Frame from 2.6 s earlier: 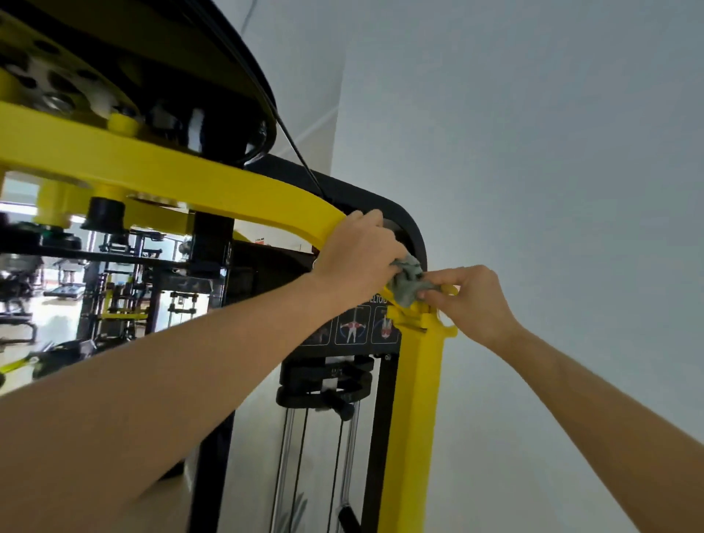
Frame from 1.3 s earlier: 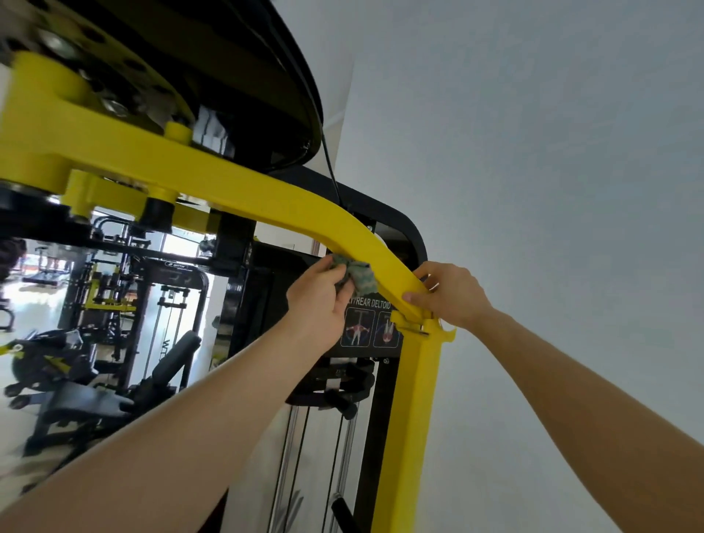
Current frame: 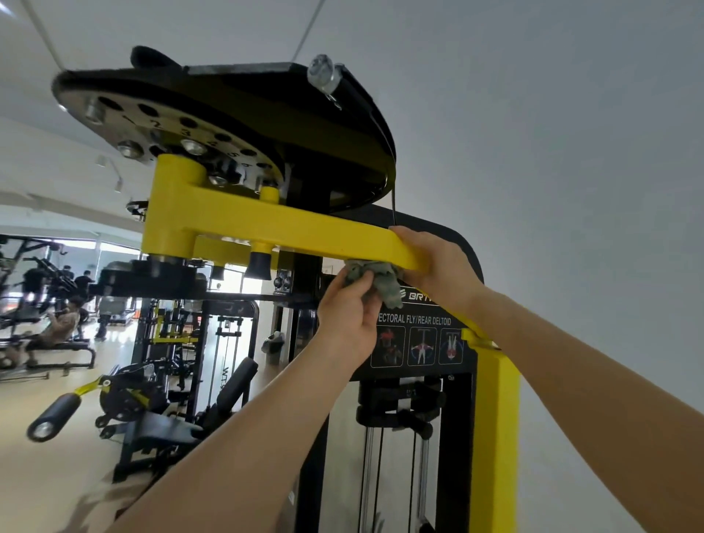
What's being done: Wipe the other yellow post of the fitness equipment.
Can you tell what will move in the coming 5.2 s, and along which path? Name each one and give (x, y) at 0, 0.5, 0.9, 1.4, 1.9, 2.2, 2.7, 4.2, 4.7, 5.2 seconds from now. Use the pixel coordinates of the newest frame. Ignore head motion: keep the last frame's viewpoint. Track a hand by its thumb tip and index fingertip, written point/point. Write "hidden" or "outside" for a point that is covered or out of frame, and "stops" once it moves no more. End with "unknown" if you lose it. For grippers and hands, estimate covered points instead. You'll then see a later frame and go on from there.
gray-green cleaning cloth: (381, 280) (394, 324) (420, 409) (507, 401) (511, 417) (504, 401) (500, 421) outside outside outside
left hand: (372, 273)/(366, 259) (385, 321)/(385, 286) (435, 401)/(426, 372) (484, 387)/(485, 386) (469, 356)/(470, 356) (462, 351)/(461, 349) (493, 388)/(479, 371) outside outside outside
right hand: (397, 273)/(392, 229) (420, 273)/(407, 246) (452, 400)/(446, 386) (545, 396)/(545, 398) (551, 383)/(553, 386) (528, 367)/(528, 352) (510, 401)/(507, 382) outside outside outside

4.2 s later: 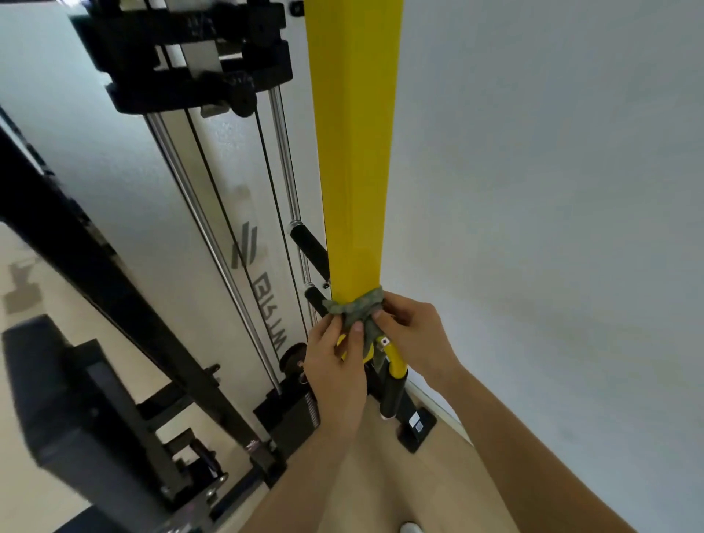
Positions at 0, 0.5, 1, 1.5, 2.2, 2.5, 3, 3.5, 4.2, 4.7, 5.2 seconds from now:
gray-green cleaning cloth: (357, 311) (357, 275) (363, 316) (394, 362) (322, 363) (313, 307) (334, 334) (332, 313) (330, 306) (327, 306) (317, 290)
yellow swing arm with handles: (354, 143) (354, 143) (354, 143) (354, 143) (359, 182) (341, 178) (339, 186) (339, 168) (348, 163) (346, 172) (355, 157)
left hand: (355, 324)/(348, 309) (346, 267)/(333, 253) (352, 324)/(349, 322) (394, 360)/(393, 355) (298, 358)/(296, 353) (295, 312)/(304, 305) (349, 340)/(337, 329) (334, 312)/(329, 304) (331, 311)/(337, 299) (312, 283)/(340, 292) (293, 282)/(315, 281)
right hand: (378, 308)/(364, 301) (369, 262)/(367, 227) (383, 318)/(371, 306) (409, 377)/(404, 354) (380, 342)/(378, 317) (370, 330)/(369, 307) (382, 327)/(381, 304) (380, 323)/(376, 302) stops

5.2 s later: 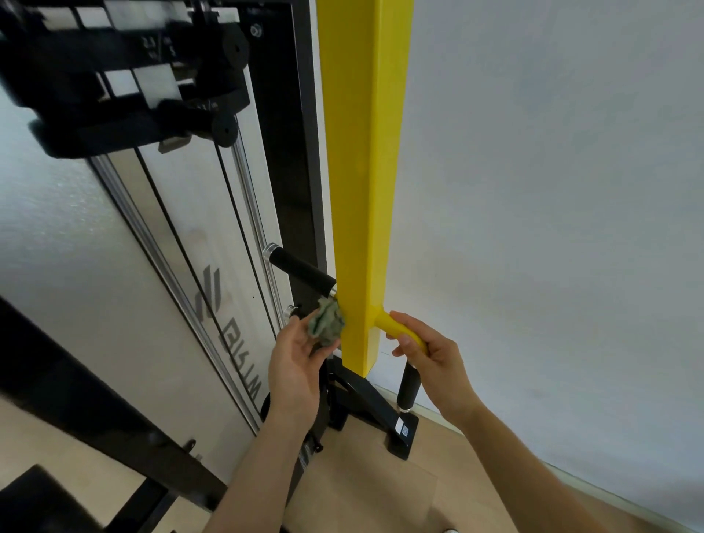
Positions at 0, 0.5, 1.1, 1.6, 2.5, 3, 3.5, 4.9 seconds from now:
gray-green cleaning cloth: (326, 322) (326, 257) (324, 280) (311, 128) outside (322, 149) (407, 170) outside
yellow swing arm with handles: (363, 176) (373, 146) (373, 140) (367, 151) (373, 149) (380, 144) (383, 108) (408, 116)
left hand: (298, 320)/(320, 313) (292, 237)/(334, 232) (300, 250)/(335, 258) (274, 106)/(313, 103) outside (312, 121)/(338, 121) (368, 66)/(396, 72) (402, 8)/outside
right hand: (404, 335)/(393, 314) (353, 269)/(382, 214) (350, 269)/(375, 217) (349, 267)/(374, 212) (376, 91)/outside (382, 116)/(435, 6) (375, 168)/(378, 74) outside

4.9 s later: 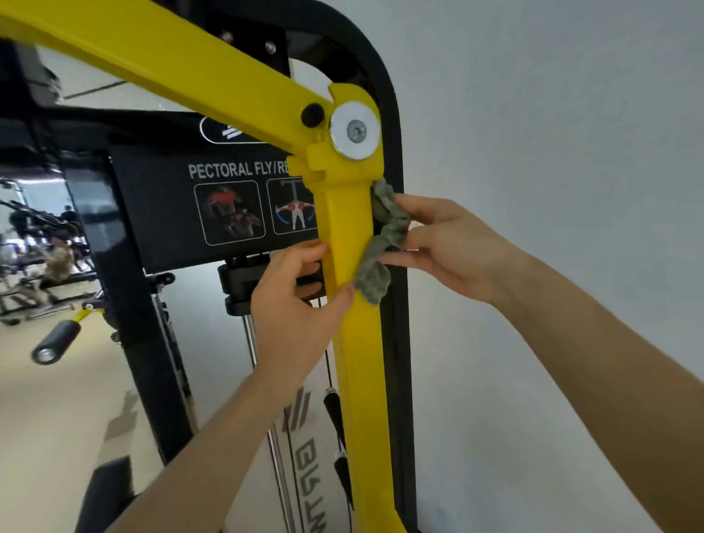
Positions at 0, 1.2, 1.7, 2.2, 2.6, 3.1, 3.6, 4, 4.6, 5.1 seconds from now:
gray-green cleaning cloth: (383, 240) (355, 275) (364, 337) (375, 417) (380, 497) outside (438, 514) (389, 519) (382, 504) (397, 521)
yellow swing arm with handles: (360, 335) (368, 342) (364, 341) (350, 320) (329, 318) (333, 356) (336, 368) (317, 395) stops
left hand: (355, 280)/(328, 243) (363, 304)/(332, 241) (357, 327)/(333, 287) (376, 394)/(329, 341) (369, 492)/(335, 454) outside (390, 530)/(369, 513) outside/(363, 519) outside/(365, 526) outside/(374, 524)
right hand: (393, 243)/(366, 208) (356, 271)/(354, 250) (367, 327)/(362, 309) (374, 416)/(369, 392) (379, 502)/(373, 494) outside (442, 527)/(434, 501) outside/(382, 506) (388, 527)/(372, 495) (406, 523)/(377, 501)

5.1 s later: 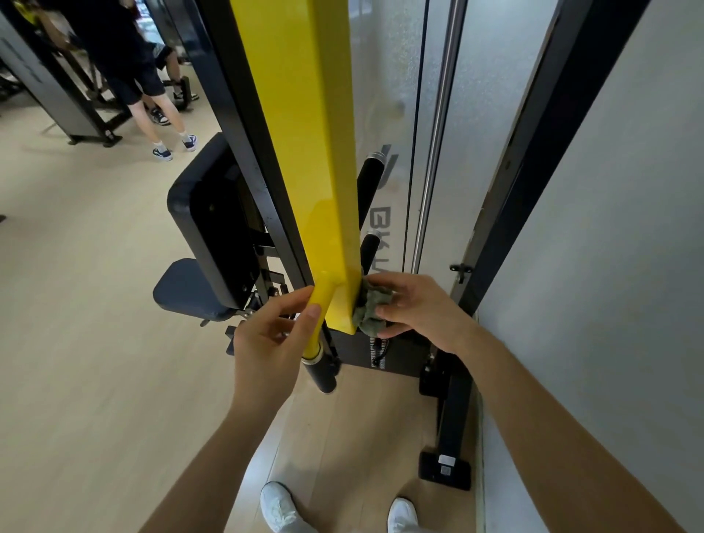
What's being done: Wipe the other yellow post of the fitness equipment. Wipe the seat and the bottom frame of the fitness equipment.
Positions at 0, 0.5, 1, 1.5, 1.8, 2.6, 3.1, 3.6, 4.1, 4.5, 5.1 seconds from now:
gray-green cleaning cloth: (372, 308) (371, 295) (371, 283) (353, 310) (349, 326) (344, 331) (381, 329) (333, 361) (256, 324) (176, 286) (133, 119)
yellow swing arm with handles: (309, 132) (311, 138) (308, 143) (310, 144) (313, 147) (313, 145) (313, 134) (304, 124) outside stops
left hand: (309, 306)/(311, 287) (310, 310)/(311, 289) (308, 315)/(311, 296) (308, 312)/(310, 293) (306, 309)/(308, 292) (306, 305)/(309, 289) (317, 312)/(324, 295) (305, 341)/(314, 304) (238, 319)/(243, 286) (174, 255)/(179, 251) (133, 35)/(119, 41)
right hand: (379, 315)/(365, 281) (368, 303)/(353, 274) (372, 306)/(360, 262) (351, 313)/(359, 294) (333, 315)/(362, 291) (333, 323)/(358, 305) (394, 327)/(393, 314) (332, 374)/(323, 355) (266, 334)/(253, 315) (200, 262)/(186, 243) (153, 78)/(154, 66)

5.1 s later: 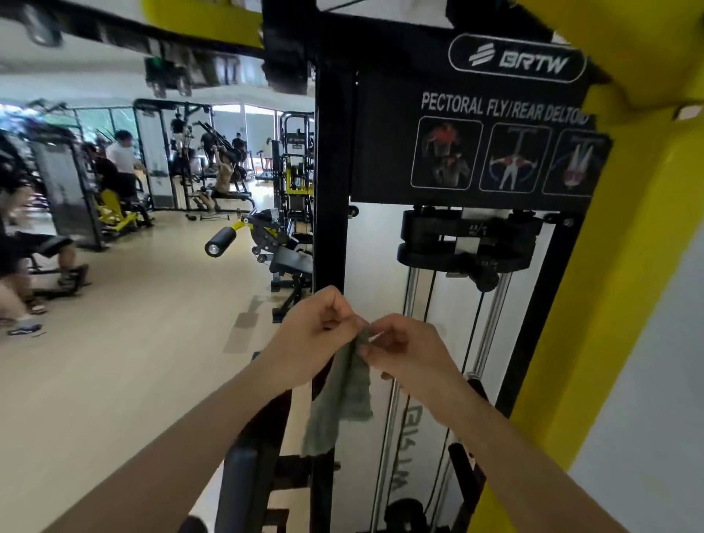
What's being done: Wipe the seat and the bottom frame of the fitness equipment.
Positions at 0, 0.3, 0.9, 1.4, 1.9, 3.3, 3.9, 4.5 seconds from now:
gray-green cleaning cloth: (343, 387) (331, 299) (315, 187) (327, 132) (321, 238) (324, 443) (321, 475) (326, 422)
left hand: (357, 321)/(350, 328) (326, 253)/(316, 245) (304, 131)/(292, 129) (317, 116)/(315, 86) (320, 234)/(314, 203) (316, 436)/(311, 421) (324, 471)/(310, 462) (316, 423)/(319, 420)
right hand: (361, 350)/(362, 340) (363, 261)/(355, 262) (326, 201)/(323, 155) (333, 141)/(334, 82) (330, 246)/(340, 214) (330, 439)/(332, 417) (324, 479)/(327, 462) (334, 421)/(331, 409)

